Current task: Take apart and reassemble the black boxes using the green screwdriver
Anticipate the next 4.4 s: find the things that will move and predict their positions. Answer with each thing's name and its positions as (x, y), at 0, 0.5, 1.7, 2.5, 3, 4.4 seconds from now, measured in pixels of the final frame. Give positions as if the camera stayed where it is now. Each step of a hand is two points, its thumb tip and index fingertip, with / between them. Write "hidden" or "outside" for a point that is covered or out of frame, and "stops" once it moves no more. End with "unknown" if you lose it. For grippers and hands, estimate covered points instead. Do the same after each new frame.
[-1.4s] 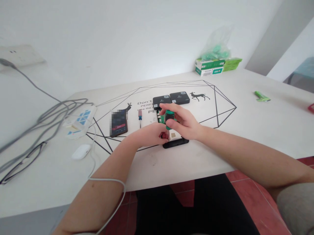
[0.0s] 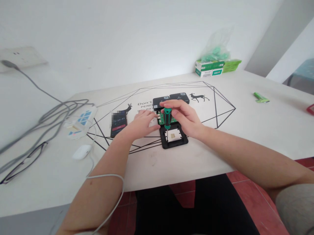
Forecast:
left hand: (159, 127)/(158, 119) (153, 128)/(151, 130) (168, 129)/(162, 128) (166, 129)/(163, 130) (165, 129)/(163, 130) (165, 133)/(163, 129)
right hand: (173, 112)/(164, 108) (168, 116)/(165, 108) (169, 114)/(159, 107) (165, 118)/(161, 108) (167, 117)/(165, 108) (162, 118)/(164, 109)

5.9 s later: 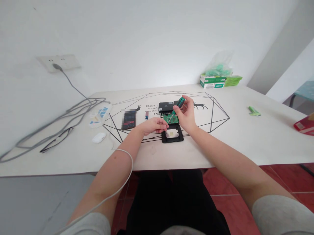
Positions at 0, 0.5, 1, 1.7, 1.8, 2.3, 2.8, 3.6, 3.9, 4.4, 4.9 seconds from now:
green and black screwdriver: (177, 110) (179, 113) (178, 115) (179, 116) (179, 116) (180, 115) (179, 114) (178, 113) (177, 113) (176, 115) (174, 116)
left hand: (169, 128)/(167, 128) (178, 130)/(178, 132) (176, 131)/(178, 133) (175, 131)/(179, 134) (175, 131)/(179, 134) (168, 120)/(169, 118) (155, 118)/(155, 117) (156, 120)/(153, 116) (156, 120)/(153, 116) (156, 120)/(153, 113) (156, 120)/(153, 111)
right hand: (174, 106)/(182, 97) (176, 111)/(177, 102) (173, 113)/(174, 105) (172, 113)/(175, 105) (171, 113)/(174, 105) (173, 110)/(177, 106) (175, 107)/(179, 105) (177, 106)/(176, 103) (175, 107)/(177, 104) (178, 107)/(173, 105) (172, 110)/(174, 109)

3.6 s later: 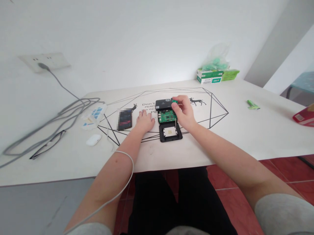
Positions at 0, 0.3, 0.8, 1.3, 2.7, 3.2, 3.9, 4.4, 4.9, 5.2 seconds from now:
left hand: (153, 119)/(150, 114) (154, 119)/(151, 115) (154, 119)/(150, 112) (154, 119)/(150, 110) (168, 128)/(170, 126) (168, 138)/(170, 132) (169, 138)/(171, 132) (168, 137)/(173, 134) (164, 121)/(165, 122) (164, 120)/(166, 120)
right hand: (174, 104)/(173, 101) (172, 104)/(174, 101) (175, 104)/(170, 102) (169, 107)/(171, 106) (171, 107)/(171, 96) (169, 111)/(167, 102) (170, 112)/(167, 102) (168, 112)/(168, 105) (174, 105)/(174, 103) (172, 104)/(176, 102)

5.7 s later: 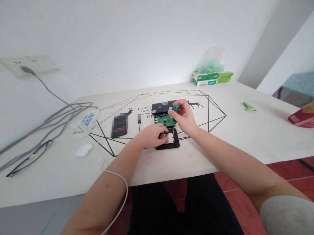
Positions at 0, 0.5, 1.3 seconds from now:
left hand: (167, 138)/(167, 136) (169, 143)/(168, 139) (174, 143)/(172, 140)
right hand: (169, 110)/(173, 106) (166, 115)/(170, 108) (165, 118)/(167, 106)

